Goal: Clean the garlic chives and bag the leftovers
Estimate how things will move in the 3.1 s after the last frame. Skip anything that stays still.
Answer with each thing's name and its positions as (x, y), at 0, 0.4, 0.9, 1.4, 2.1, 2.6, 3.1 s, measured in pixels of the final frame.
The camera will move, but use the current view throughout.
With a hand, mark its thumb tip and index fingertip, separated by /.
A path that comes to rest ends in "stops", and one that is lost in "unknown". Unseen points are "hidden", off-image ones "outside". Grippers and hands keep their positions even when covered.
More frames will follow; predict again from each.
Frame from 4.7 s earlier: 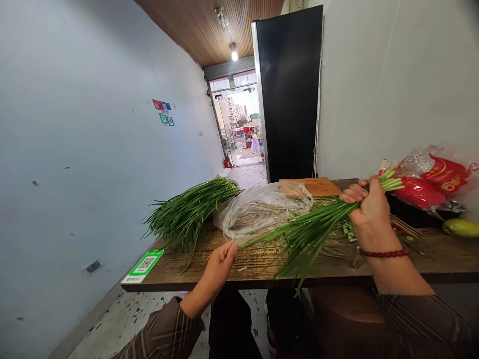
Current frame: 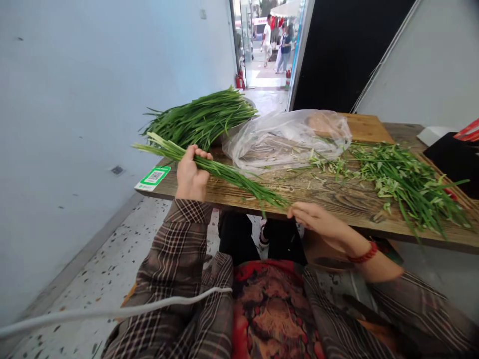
small bunch of garlic chives: (212, 168) (200, 169) (174, 151) (206, 156) (199, 157) (165, 160) (194, 153)
left hand: (197, 142)/(197, 147) (184, 139)/(183, 146) (172, 123)/(176, 136) (168, 116)/(179, 134) (170, 117)/(181, 138) (170, 133)/(167, 147) (210, 157)/(203, 162)
right hand: (293, 210)/(292, 218) (328, 186)/(322, 194) (318, 191)/(313, 192) (290, 207)/(285, 210) (257, 220)/(253, 219) (281, 223)/(273, 228) (309, 215)/(299, 208)

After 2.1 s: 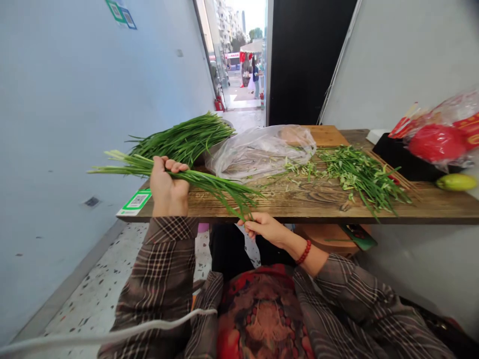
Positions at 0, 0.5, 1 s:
small bunch of garlic chives: (183, 176) (153, 180) (178, 172)
left hand: (155, 145)/(166, 161) (156, 158)/(154, 169) (193, 174)/(187, 179)
right hand: (243, 225)/(239, 226) (265, 225)/(258, 231) (286, 213)/(277, 209)

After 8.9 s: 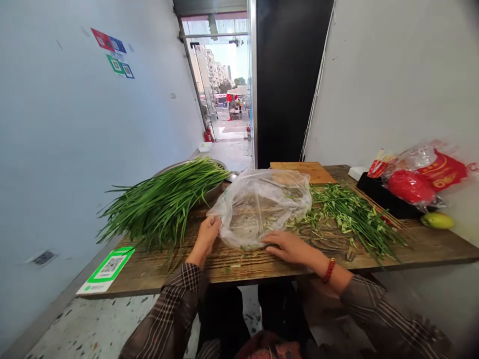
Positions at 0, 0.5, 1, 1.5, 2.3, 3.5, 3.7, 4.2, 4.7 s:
translucent white plastic bag: (260, 206) (266, 197) (271, 208) (252, 219) (276, 198) (286, 219) (289, 218) (293, 208) (287, 211)
left hand: (221, 221)/(222, 216) (234, 214)/(232, 208) (244, 240)/(235, 214) (222, 231)/(225, 226) (233, 221)/(244, 209) (231, 208)/(214, 194) (245, 215)/(238, 195) (247, 225)/(247, 209) (245, 226)/(243, 209)
right hand: (268, 244)/(263, 240) (284, 216)/(283, 211) (308, 192)/(318, 168) (288, 202)/(287, 199) (313, 186)/(314, 175) (289, 205)/(282, 196) (274, 222)/(265, 210) (274, 201)/(279, 194) (270, 211)/(271, 200)

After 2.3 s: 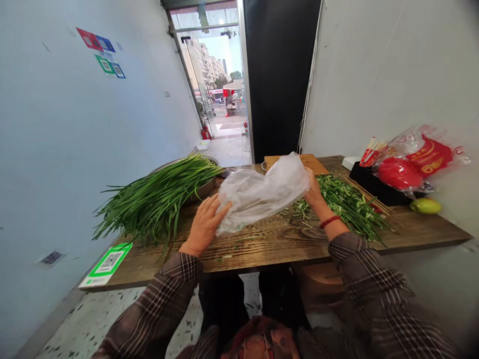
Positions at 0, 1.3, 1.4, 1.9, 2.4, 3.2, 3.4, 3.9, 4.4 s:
translucent white plastic bag: (262, 193) (271, 213) (275, 212) (283, 203) (279, 208) (268, 188) stops
large bundle of garlic chives: (159, 196) (159, 196) (159, 196) (159, 196) (159, 196) (159, 196) (159, 196) (175, 184) (178, 190)
left hand: (221, 218)/(231, 206) (219, 205)/(203, 193) (231, 211)/(223, 192) (238, 221)/(238, 205) (237, 222)/(235, 206) (167, 182)/(164, 169) (154, 177)/(155, 169) (157, 182)/(157, 174) (159, 189)/(161, 182)
right hand: (298, 181)/(301, 169) (273, 200)/(266, 192) (261, 217)/(252, 205) (265, 197)/(271, 190) (262, 207)/(263, 196) (250, 176)/(251, 179) (254, 190)/(253, 196) (168, 161)/(167, 166) (161, 178)/(164, 181)

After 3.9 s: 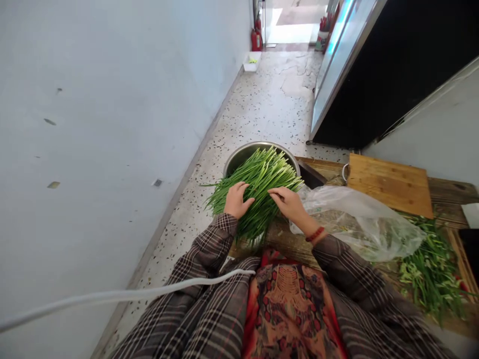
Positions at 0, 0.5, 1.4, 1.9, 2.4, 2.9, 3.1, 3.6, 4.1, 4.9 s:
large bundle of garlic chives: (260, 191) (259, 190) (261, 194) (263, 190) (271, 191) (266, 193) (269, 194) (281, 198) (281, 206) (296, 207)
left hand: (253, 199)/(250, 186) (252, 202)/(250, 190) (252, 186)/(247, 172) (258, 185)/(246, 162) (272, 205)/(268, 179) (265, 179)/(252, 163) (273, 185)/(266, 169) (282, 213)/(279, 185) (276, 184)/(275, 176) (301, 224)/(294, 188)
right hand: (272, 195)/(267, 194) (254, 192)/(256, 194) (303, 234)/(297, 231) (281, 197)/(281, 190) (277, 191)/(279, 187) (276, 188)/(276, 184) (278, 187)/(276, 183) (278, 201)/(282, 192) (290, 204)/(294, 197) (295, 217)/(290, 210)

